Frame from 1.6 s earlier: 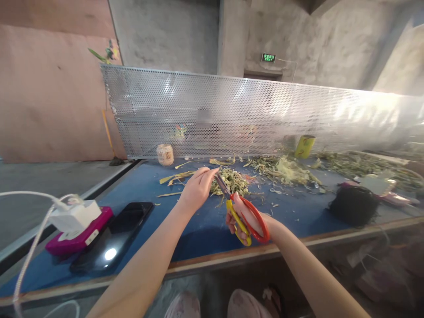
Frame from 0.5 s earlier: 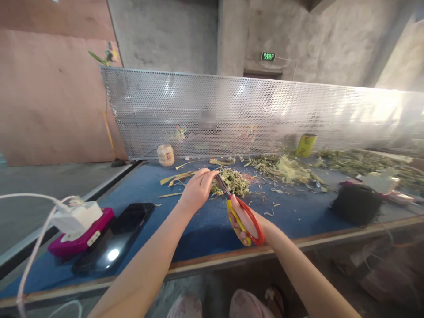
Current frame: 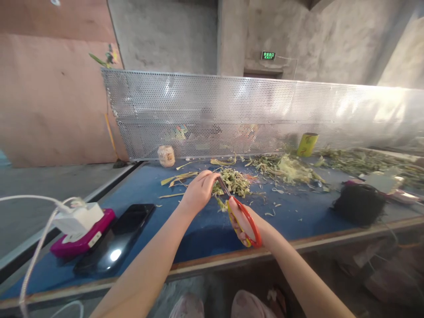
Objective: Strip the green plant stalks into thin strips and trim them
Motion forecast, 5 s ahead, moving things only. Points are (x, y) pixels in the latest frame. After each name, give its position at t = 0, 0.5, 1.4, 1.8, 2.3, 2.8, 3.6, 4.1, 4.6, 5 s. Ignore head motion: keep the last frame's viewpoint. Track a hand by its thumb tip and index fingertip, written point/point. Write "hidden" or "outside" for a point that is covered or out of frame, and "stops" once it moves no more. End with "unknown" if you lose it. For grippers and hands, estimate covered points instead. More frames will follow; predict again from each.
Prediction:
scissors with red and yellow handles: (238, 211) (244, 211) (277, 219) (277, 220) (275, 215) (264, 211) (224, 175) (223, 178) (228, 174) (227, 178)
short green plant stalk piece: (221, 204) (221, 204) (221, 204) (221, 204) (221, 204) (209, 186) (208, 182) (199, 181) (198, 182) (193, 180)
left hand: (214, 182)/(220, 176) (214, 180)/(217, 168) (283, 168)/(279, 152) (256, 176)/(262, 158) (216, 204)/(232, 182) (210, 182)/(207, 170) (215, 187)/(210, 177) (211, 184)/(200, 168) (210, 185)/(202, 173) (196, 173)/(190, 169)
right hand: (223, 200)/(230, 218) (236, 195)/(237, 215) (279, 211)/(262, 223) (281, 210)/(264, 223) (280, 204)/(262, 220) (256, 199)/(255, 214) (213, 183)/(219, 178) (212, 183)/(217, 179) (218, 179)/(225, 177) (216, 178)/(225, 178)

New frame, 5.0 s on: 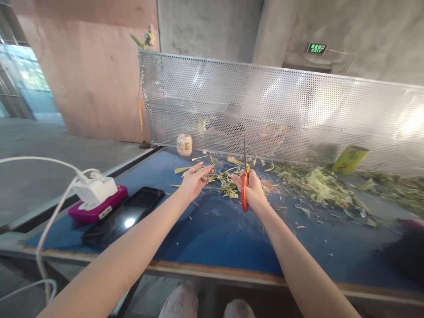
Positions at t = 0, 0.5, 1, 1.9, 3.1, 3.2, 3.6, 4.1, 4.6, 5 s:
scissors with red and yellow handles: (245, 180) (233, 181) (233, 181) (235, 180) (234, 184) stops
left hand: (211, 168)/(205, 161) (204, 163)/(205, 164) (204, 164)/(205, 165) (208, 166)/(208, 163) (209, 166)/(203, 160) (210, 166)/(203, 160) (214, 169)/(208, 161) (220, 175)/(215, 165) (219, 175)/(216, 166) (222, 177)/(218, 168)
right hand: (231, 178)/(242, 179) (228, 186)/(236, 183) (228, 184)/(238, 181) (230, 183)/(240, 181) (229, 184)/(240, 182) (228, 184)/(239, 182) (227, 183)/(238, 184) stops

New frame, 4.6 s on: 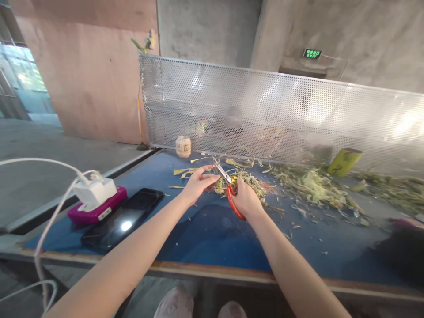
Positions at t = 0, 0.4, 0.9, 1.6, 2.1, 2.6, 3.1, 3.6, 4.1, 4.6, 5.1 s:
scissors with red and yellow handles: (231, 186) (232, 187) (234, 185) (237, 185) (228, 199) (227, 202) (226, 202) (242, 179) (229, 208) stops
short green plant stalk piece: (209, 176) (209, 178) (208, 177) (204, 169) (192, 164) (201, 170) (201, 170) (197, 159) (200, 161) (222, 185) hidden
left hand: (218, 176)/(214, 168) (220, 178)/(217, 170) (217, 176)/(215, 168) (212, 170)/(205, 164) (198, 166)/(191, 159) (203, 171)/(202, 163) (203, 171)/(204, 164) (197, 164)/(197, 151) (198, 165)/(200, 154) (222, 190)/(222, 166) (206, 182)/(196, 161)
right hand: (225, 188)/(233, 189) (224, 186)/(234, 187) (225, 183)/(235, 188) (229, 181)/(237, 187) (224, 200)/(231, 191) (221, 211)/(225, 193) (220, 208)/(225, 192) (239, 181)/(246, 175) (225, 208)/(230, 201) (232, 186)/(229, 186) (247, 173)/(244, 176)

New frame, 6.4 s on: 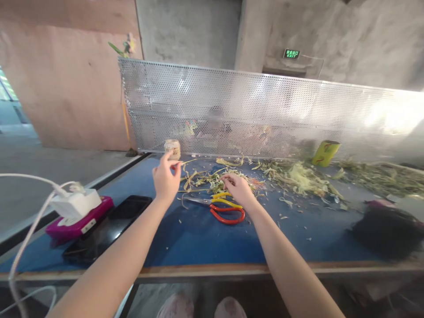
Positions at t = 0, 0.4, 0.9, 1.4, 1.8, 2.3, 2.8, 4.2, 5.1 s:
left hand: (185, 166)/(180, 154) (195, 181)/(199, 167) (185, 177)/(184, 164) (202, 188)/(210, 177) (201, 180)/(205, 171) (211, 191)/(215, 179) (211, 189)/(215, 178) (204, 179)/(206, 169) (215, 188)/(210, 168)
right hand: (223, 181)/(218, 181) (228, 180)/(223, 182) (225, 186)/(224, 184) (229, 193)/(223, 187) (232, 192)/(230, 192) (236, 177)/(229, 175) (246, 164)/(244, 166) (218, 174)/(215, 175) (214, 182)/(216, 177)

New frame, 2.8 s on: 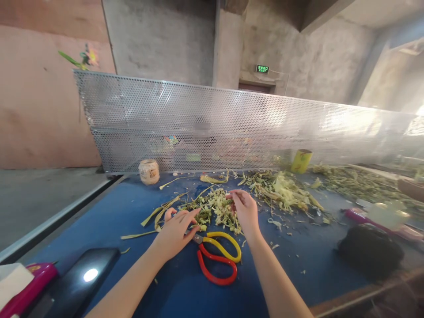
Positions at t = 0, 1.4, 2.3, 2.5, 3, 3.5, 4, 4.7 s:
left hand: (196, 226)/(200, 210) (187, 216)/(189, 203) (200, 226)/(193, 200) (201, 225)/(193, 201) (202, 223)/(192, 202) stops
right hand: (233, 193)/(231, 194) (203, 213)/(200, 211) (199, 219)/(201, 211) (199, 218)/(201, 211) (193, 223)/(194, 214) (195, 216)/(193, 209) (197, 214)/(195, 207) (195, 220)/(194, 214)

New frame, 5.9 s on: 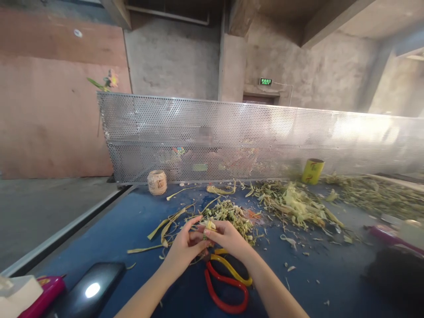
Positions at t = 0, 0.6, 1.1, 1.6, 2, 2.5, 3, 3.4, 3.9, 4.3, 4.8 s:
short green plant stalk piece: (209, 227) (208, 234) (209, 240) (208, 244) (205, 232) (206, 231) (205, 228) (207, 231) (206, 233) (204, 229) (206, 230)
left hand: (211, 239)/(202, 218) (200, 228)/(190, 207) (203, 242)/(203, 215) (196, 240)/(202, 215) (200, 241)/(201, 212) (203, 235)/(194, 206) (202, 231)/(187, 203) (202, 229)/(187, 202) (204, 232)/(193, 206) (201, 227)/(192, 209) (204, 233)/(195, 210)
right hand: (203, 231)/(197, 234) (219, 212)/(212, 214) (227, 213)/(234, 199) (212, 247)/(211, 241) (211, 235)/(208, 233) (210, 231)/(210, 217) (208, 228)/(210, 230) (206, 236)/(208, 233) (207, 233)/(210, 231) (206, 233)/(207, 230) (209, 232)/(211, 238)

